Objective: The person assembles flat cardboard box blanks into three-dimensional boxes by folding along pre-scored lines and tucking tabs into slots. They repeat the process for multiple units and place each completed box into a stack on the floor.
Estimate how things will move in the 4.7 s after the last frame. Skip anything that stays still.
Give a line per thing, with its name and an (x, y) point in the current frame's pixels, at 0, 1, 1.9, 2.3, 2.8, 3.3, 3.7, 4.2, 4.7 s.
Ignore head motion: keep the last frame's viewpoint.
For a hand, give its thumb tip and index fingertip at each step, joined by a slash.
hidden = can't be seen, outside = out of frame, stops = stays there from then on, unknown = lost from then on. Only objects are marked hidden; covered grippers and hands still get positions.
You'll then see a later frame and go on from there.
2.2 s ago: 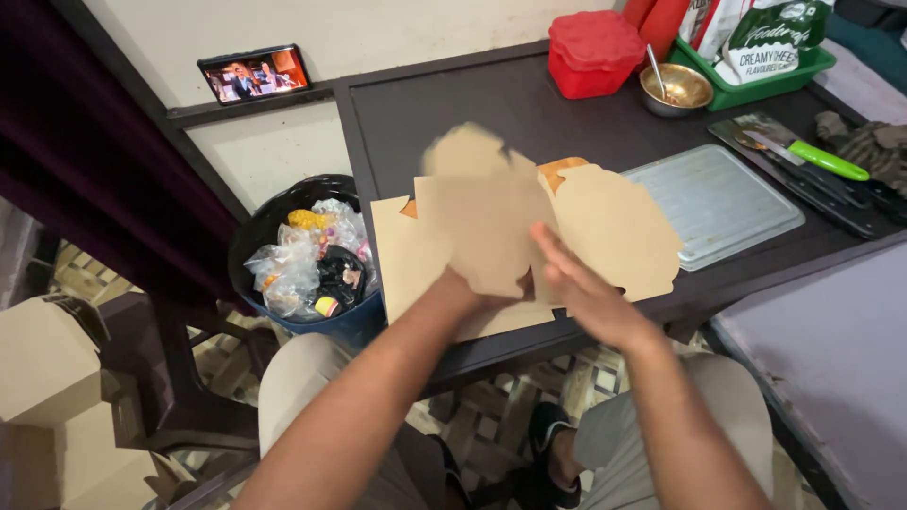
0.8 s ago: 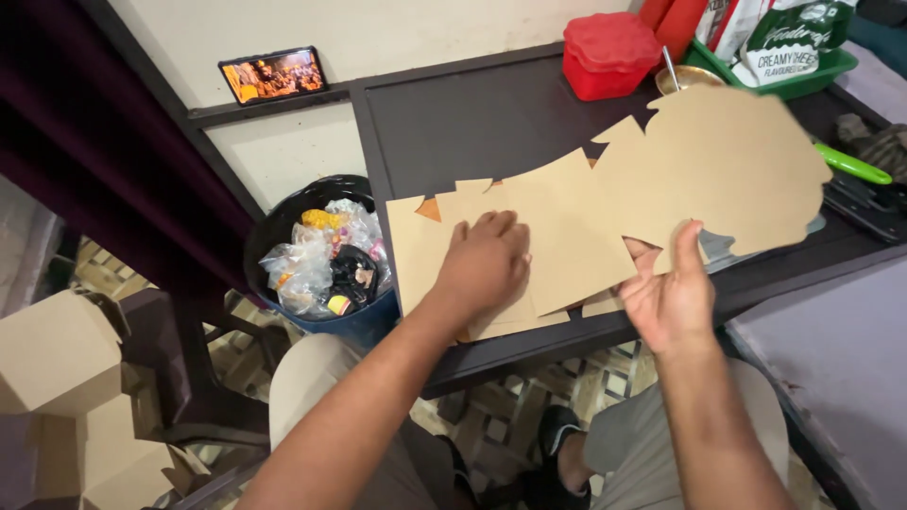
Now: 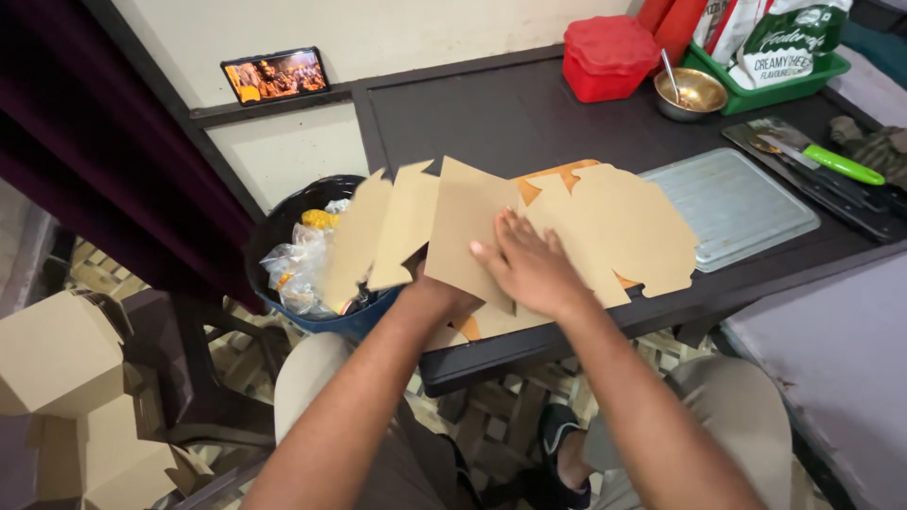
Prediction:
brown cardboard box blank: (461, 234) (547, 228) (625, 231) (601, 228) (593, 222) (574, 232) (576, 230) (571, 229) (566, 232)
left hand: (500, 274)/(504, 229) (555, 234)/(560, 204) (590, 256)/(598, 192) (567, 297)/(561, 264) (555, 269)/(554, 267) (555, 293)/(544, 286) (534, 275)/(532, 265) (512, 261)/(520, 241) (537, 258)/(544, 239)
right hand: (477, 245)/(503, 209) (615, 250)/(612, 224) (607, 263)/(603, 248) (639, 245)/(614, 234) (622, 263)/(602, 268) (587, 290)/(592, 261) (570, 278)/(572, 260) (529, 272)/(583, 211) (579, 267)/(608, 227)

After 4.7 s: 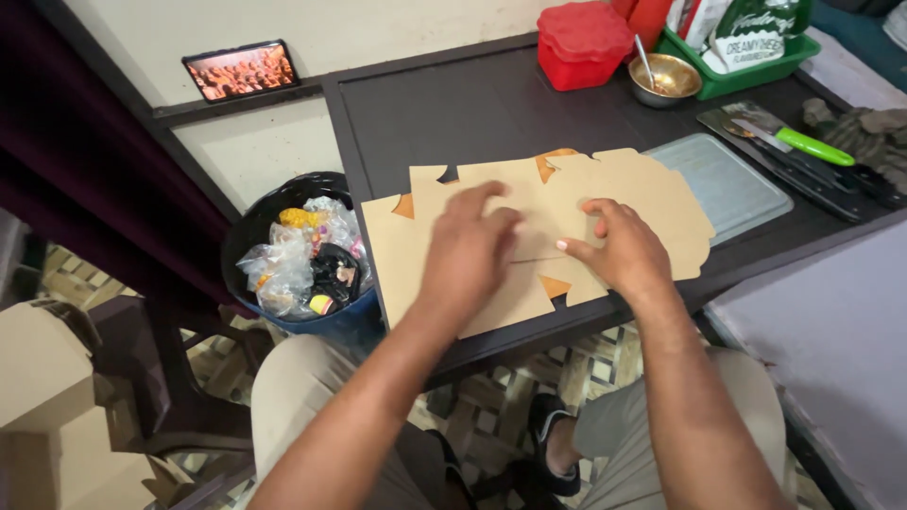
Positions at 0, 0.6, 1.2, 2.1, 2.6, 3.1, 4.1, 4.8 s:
brown cardboard box blank: (546, 215) (550, 217) (561, 221) (538, 219) (532, 221) (530, 219) (540, 181) (482, 229)
left hand: (516, 242)/(522, 223) (696, 384)/(728, 369) (561, 256)/(542, 205) (523, 266)/(507, 256) (522, 266)/(517, 252) (522, 266)/(514, 253) (553, 176)/(547, 171) (468, 280)/(459, 251)
right hand: (561, 250)/(589, 210) (568, 251)/(591, 226) (569, 249)/(589, 227) (589, 271)/(585, 250) (567, 259)/(591, 210) (564, 258)/(589, 214) (615, 233)/(678, 174) (585, 271)/(552, 244)

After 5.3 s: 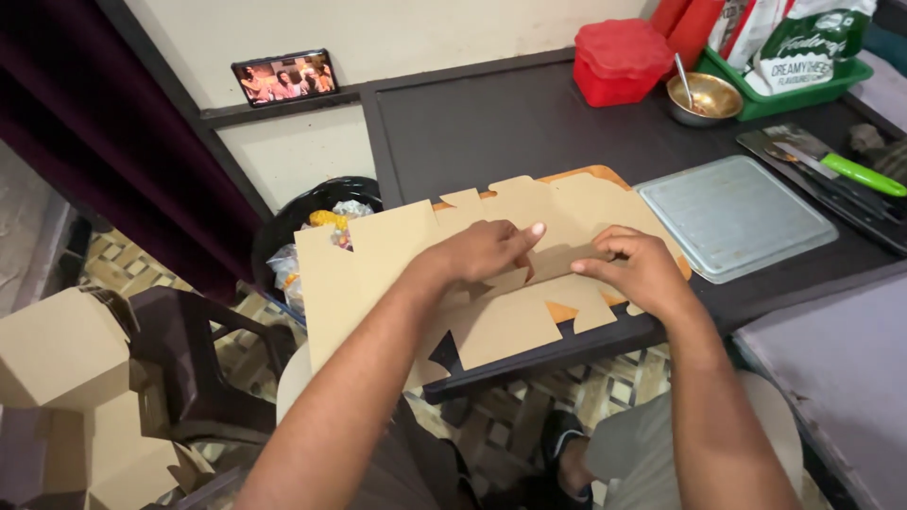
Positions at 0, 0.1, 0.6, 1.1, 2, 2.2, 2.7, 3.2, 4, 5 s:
brown cardboard box blank: (496, 238) (496, 237) (497, 238) (492, 242) (515, 257) (507, 252) (517, 261) (520, 267) (521, 275) (513, 273)
left hand: (544, 229)/(520, 272) (550, 240)/(519, 274) (526, 283)/(510, 265) (540, 268)/(522, 244) (542, 222)/(538, 210) (534, 202)/(518, 155) (537, 219)/(542, 205) (545, 244)/(551, 231) (539, 242)/(531, 241) (532, 228)/(516, 233)
right hand: (576, 274)/(584, 264) (571, 268)/(591, 260) (547, 271)/(596, 204) (619, 255)/(628, 231) (614, 233)/(606, 205) (608, 240)/(600, 208) (596, 216)/(593, 175) (608, 228)/(584, 223) (577, 258)/(552, 244) (580, 257)/(574, 216)

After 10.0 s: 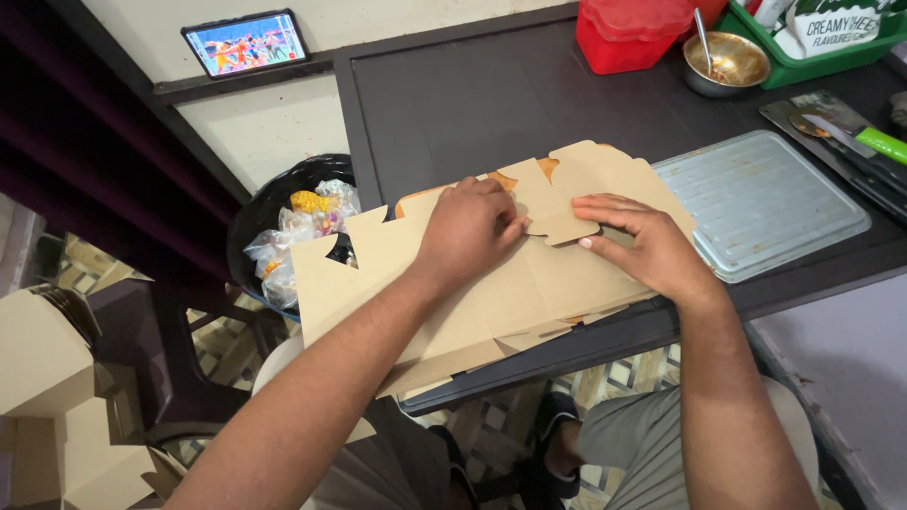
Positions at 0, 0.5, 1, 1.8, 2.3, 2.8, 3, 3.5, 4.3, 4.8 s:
brown cardboard box blank: (500, 275) (502, 275) (503, 274) (500, 275) (499, 281) (532, 263) (544, 255) (538, 271) (548, 259) (548, 260)
left hand: (524, 222)/(504, 230) (525, 223)/(505, 230) (526, 223)/(506, 230) (524, 223)/(505, 229) (516, 193)/(493, 163) (533, 219)/(508, 198) (535, 226)/(517, 201) (528, 246)/(533, 238) (506, 232)/(505, 214) (481, 227)/(477, 195)
right hand: (583, 245)/(574, 210) (584, 245)/(576, 209) (584, 245)/(575, 210) (585, 244)/(577, 208) (601, 217)/(592, 208) (643, 184)/(632, 185) (625, 185)/(622, 187) (580, 252)/(553, 223) (617, 204)/(579, 181) (645, 171)/(612, 151)

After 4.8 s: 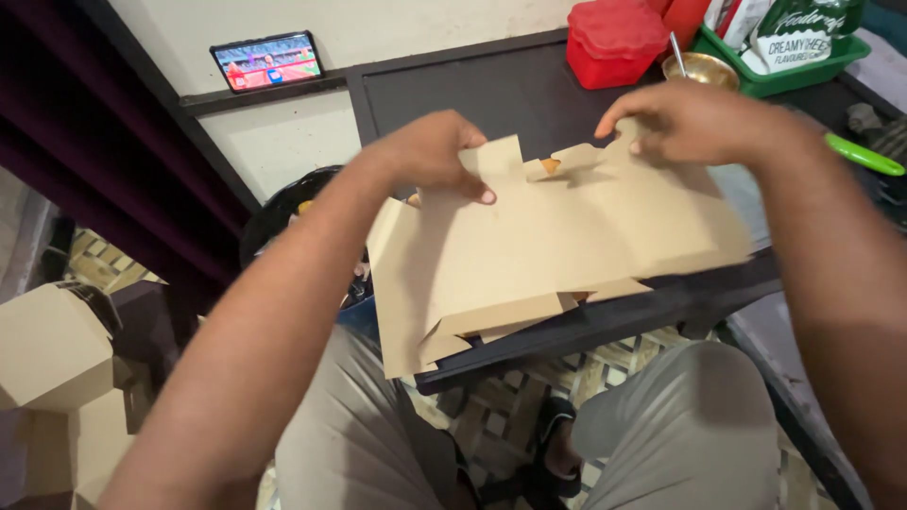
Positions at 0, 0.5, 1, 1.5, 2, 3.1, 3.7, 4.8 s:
brown cardboard box blank: (546, 238) (544, 256) (540, 260) (540, 257) (536, 247) (554, 240) (547, 237) (543, 242)
left hand: (485, 206)/(480, 180) (494, 220)/(499, 208) (488, 247)/(495, 235) (460, 253)/(468, 247) (423, 246)/(415, 219) (428, 229)/(423, 214) (396, 243)/(413, 235) (396, 240)/(406, 224)
right hand: (630, 156)/(601, 139) (546, 224)/(540, 195) (537, 228)/(529, 219) (540, 257)/(491, 228) (492, 266)/(485, 211) (451, 230)/(453, 217) (460, 226)/(445, 230) (513, 335)/(504, 295)

